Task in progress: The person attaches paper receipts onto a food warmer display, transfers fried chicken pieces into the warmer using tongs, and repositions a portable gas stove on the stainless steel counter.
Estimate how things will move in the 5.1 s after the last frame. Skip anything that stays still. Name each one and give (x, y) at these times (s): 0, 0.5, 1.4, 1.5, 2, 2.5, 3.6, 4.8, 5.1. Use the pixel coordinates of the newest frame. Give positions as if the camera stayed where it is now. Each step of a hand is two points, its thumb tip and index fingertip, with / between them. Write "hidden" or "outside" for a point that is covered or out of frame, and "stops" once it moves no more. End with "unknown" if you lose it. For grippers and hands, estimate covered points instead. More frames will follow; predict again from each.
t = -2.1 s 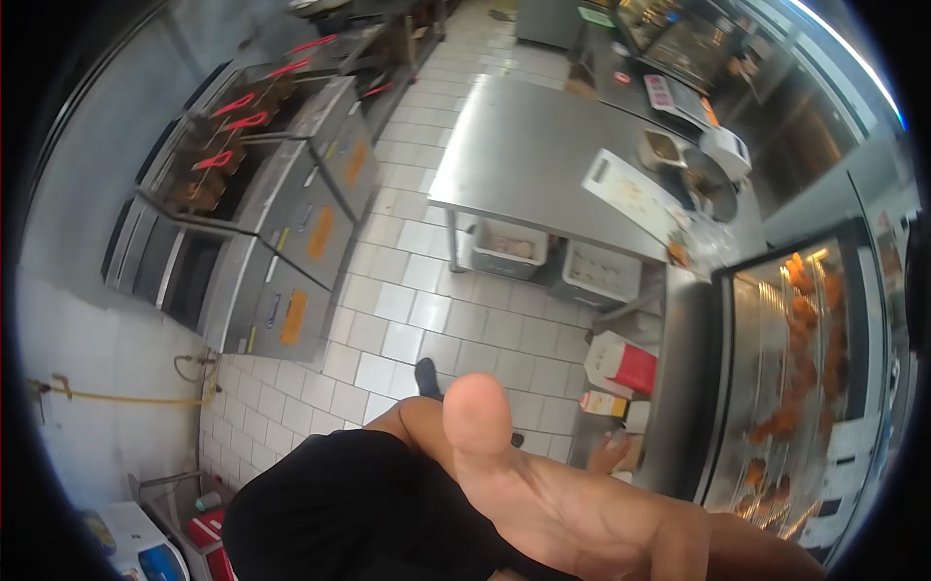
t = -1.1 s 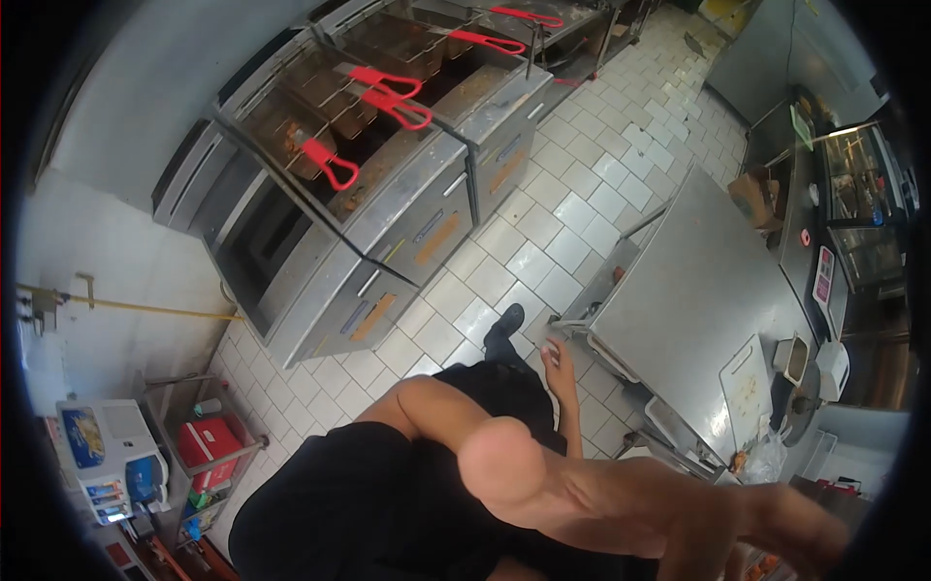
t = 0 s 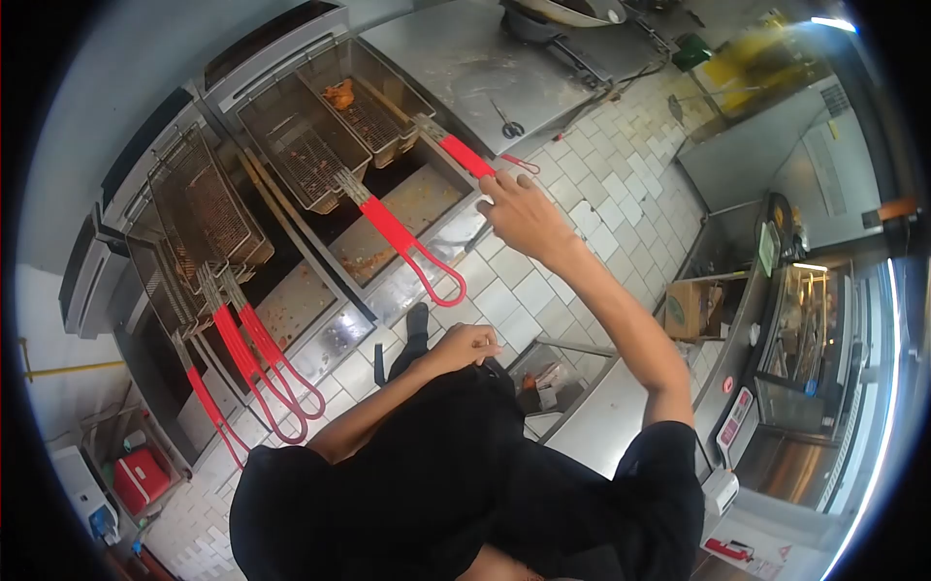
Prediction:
metal tongs: (490, 203) (502, 198) (358, 91) (356, 95) (341, 54) (330, 70) (370, 33) outside outside
fried chicken piece: (339, 96) (339, 96) (339, 96) (339, 96) (339, 96) (339, 94) (337, 56) outside outside
left hand: (500, 350)/(489, 351) (478, 324)/(464, 321) (398, 364)/(402, 375) (407, 376)/(413, 383) (483, 378)/(479, 379) (483, 366)/(481, 368) (460, 384)/(461, 382) (444, 552)/(443, 550) outside
right hand: (494, 220)/(488, 212) (536, 171)/(543, 158) (385, 98)/(376, 91) (386, 98)/(375, 96) (351, 48)/(345, 51) (338, 65)/(336, 66) (394, 23)/(382, 27) outside outside

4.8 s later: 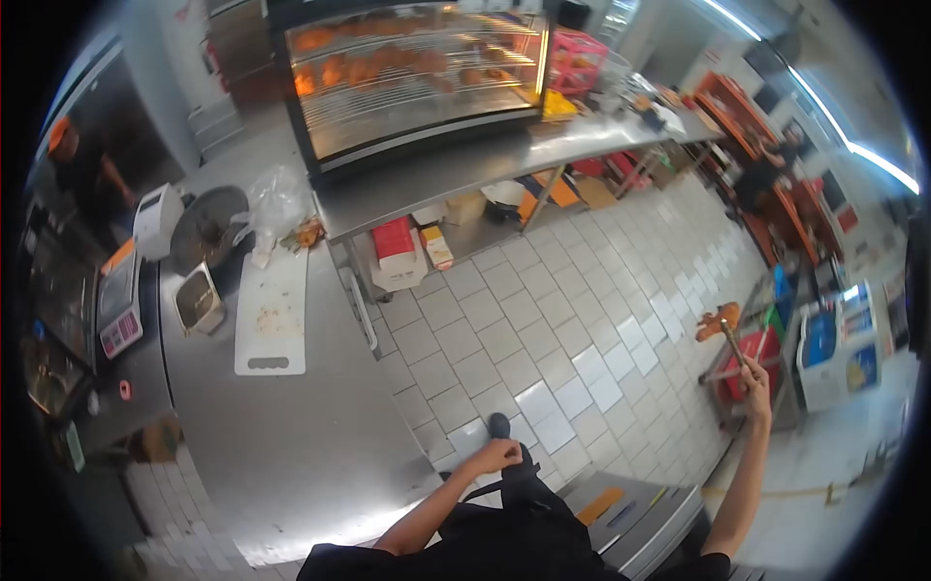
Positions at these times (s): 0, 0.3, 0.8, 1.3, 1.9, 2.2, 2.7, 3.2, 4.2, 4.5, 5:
metal tongs: (736, 350) (638, 211) (472, 100) (379, 87) (343, 108) (342, 103) (342, 99) (456, 114) (517, 136) (486, 167) (409, 279)
fried chicken piece: (717, 321) (609, 203) (445, 101) (359, 102) (328, 115) (322, 117) stops
sliding glass door of chicken warmer: (364, 90) (364, 90) (364, 90) (375, 74) (404, 42) (404, 42) (404, 42) (403, 59) (365, 81) (358, 87) (358, 87)
left hand: (520, 458)/(519, 456) (498, 340)/(492, 341) (378, 139)/(349, 126) (404, 124)/(366, 120) (426, 122)/(398, 114) (427, 127)/(398, 112) (425, 144)/(416, 136) (388, 104)/(390, 104) (385, 107)/(360, 119) (403, 111)/(396, 117) (475, 293)/(492, 299)
right hand: (743, 366)/(737, 358) (655, 226)/(653, 234) (496, 107)/(494, 116) (401, 83)/(400, 92) (357, 102)/(358, 111) (341, 94)/(351, 104) (347, 92)/(353, 110) (469, 124)/(463, 138) (531, 141)/(525, 150) (507, 163)/(501, 167) (437, 260)/(423, 256)

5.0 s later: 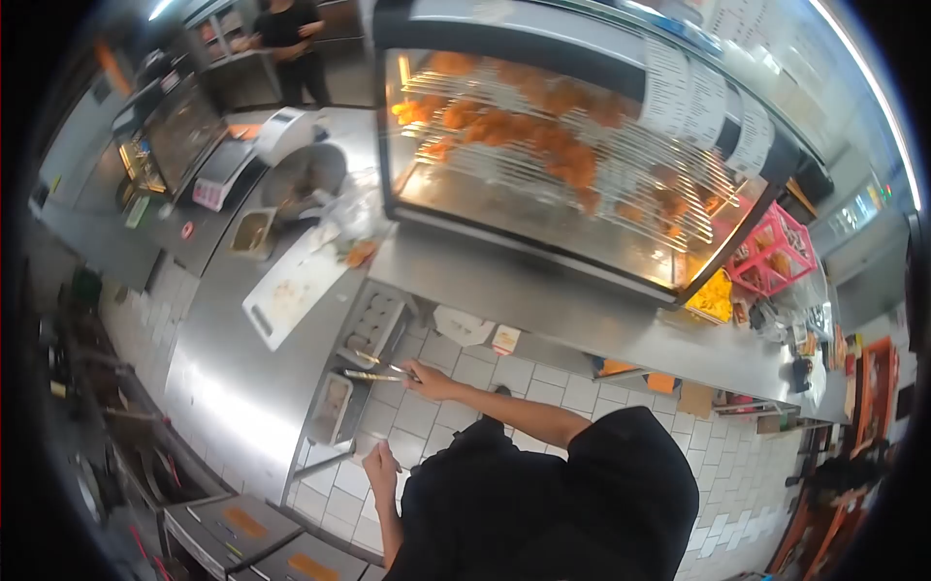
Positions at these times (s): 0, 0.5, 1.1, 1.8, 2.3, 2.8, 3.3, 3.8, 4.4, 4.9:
metal tongs: (381, 370) (299, 365) (272, 333) stops
left hand: (382, 442)/(393, 457) (289, 539)/(288, 533) (218, 475)/(225, 479) (101, 447)/(102, 444) unknown
right hand: (403, 383)/(403, 366) (294, 376)/(297, 358) (273, 423)/(278, 406) (231, 438)/(238, 429) (213, 431)/(221, 423) (171, 342)/(174, 335) (139, 333)/(147, 333) (127, 206)/(128, 201) (136, 143)/(138, 140) (125, 148)/(126, 144)

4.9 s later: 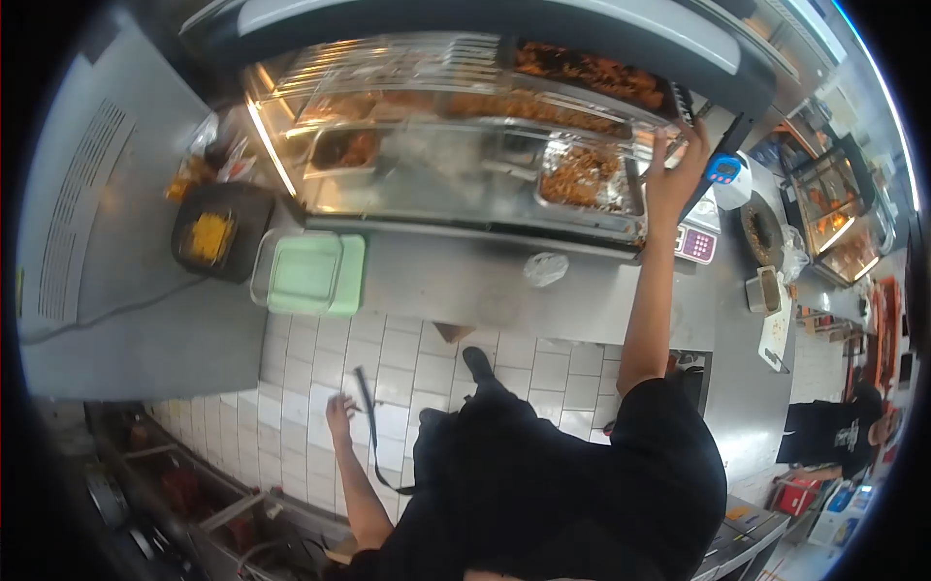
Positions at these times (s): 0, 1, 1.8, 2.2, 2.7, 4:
left hand: (340, 396)/(344, 395) (431, 535)/(409, 523) (426, 525)/(422, 517) (445, 547)/(442, 539) (496, 549)/(490, 538) (515, 550)/(513, 538)
right hand: (662, 130)/(679, 125) (448, 487)/(443, 455) (470, 500)/(492, 488) (547, 455)/(572, 435) (566, 459)/(590, 439) (568, 501)/(567, 496)

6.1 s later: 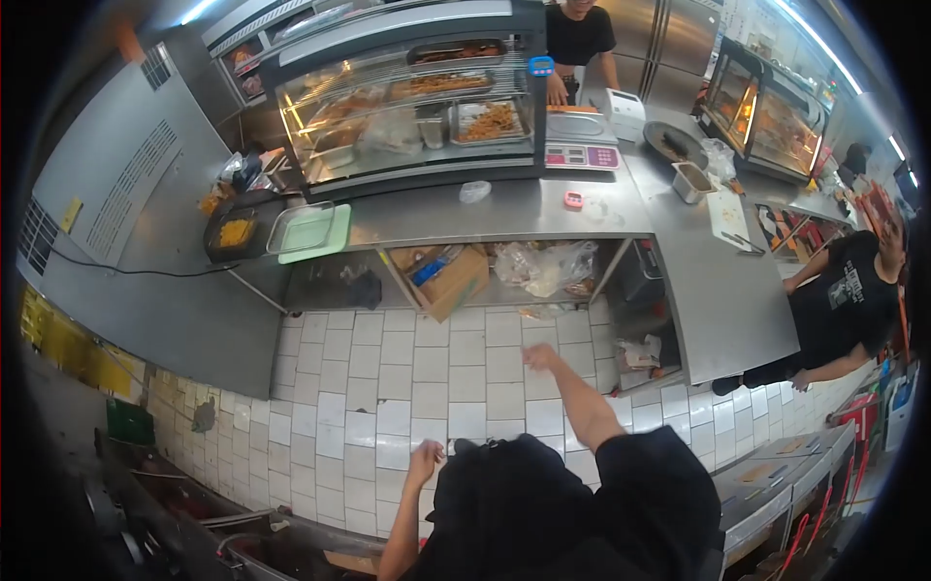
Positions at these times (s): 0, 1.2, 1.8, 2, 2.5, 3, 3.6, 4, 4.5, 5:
sliding glass door of snack warmer: (356, 128) (378, 112) (431, 108) (465, 101) (465, 101) (465, 101) hidden hidden hidden hidden
left hand: (433, 443)/(436, 451) (401, 369)/(401, 372) (407, 399)/(408, 404) (401, 393)/(402, 402) (378, 412)/(383, 414) (361, 472)/(369, 474) (285, 468)/(297, 470) (213, 458)/(227, 464) (153, 521)/(155, 520) (161, 565)/(172, 571)
right hand: (519, 355)/(524, 360) (411, 130)/(420, 129) (465, 125)/(479, 121) (431, 127)/(458, 114) (346, 148)/(364, 121) (312, 172)/(321, 164) (314, 378)/(322, 381) (205, 402)/(209, 404) (180, 460)/(184, 463) (131, 469)/(133, 471)

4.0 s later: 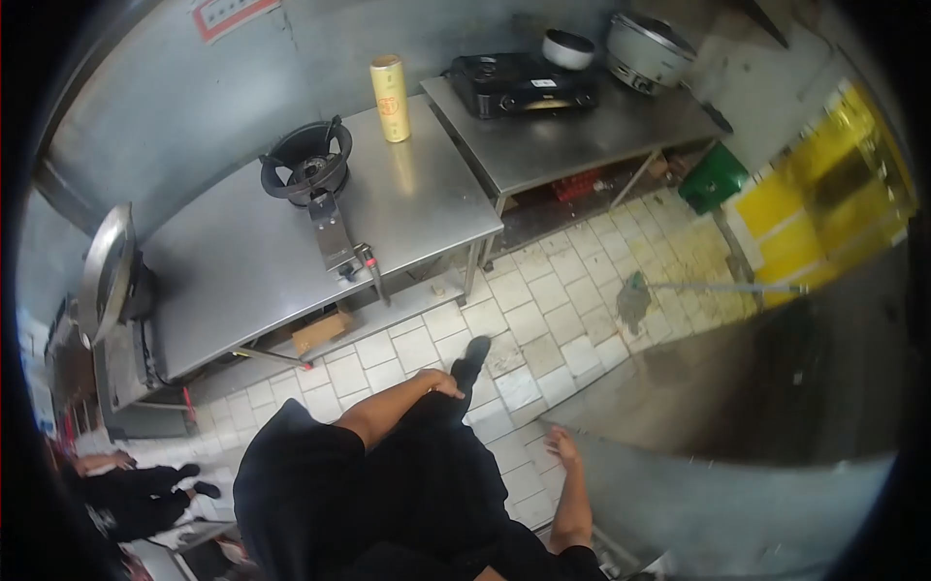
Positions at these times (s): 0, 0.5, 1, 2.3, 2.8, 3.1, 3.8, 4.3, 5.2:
left hand: (465, 397)/(450, 397) (521, 160)/(525, 163) (491, 90)/(481, 98) (502, 84)/(477, 95) (509, 89)/(479, 89) (507, 81)/(477, 94) stops
right hand: (553, 433)/(551, 428) (568, 292)/(563, 291) (643, 169)/(639, 170) (588, 93)/(584, 105) (586, 94)/(584, 92) (586, 93)/(584, 92) (584, 93)/(582, 95) (587, 84)/(588, 92) (590, 79)/(588, 89)

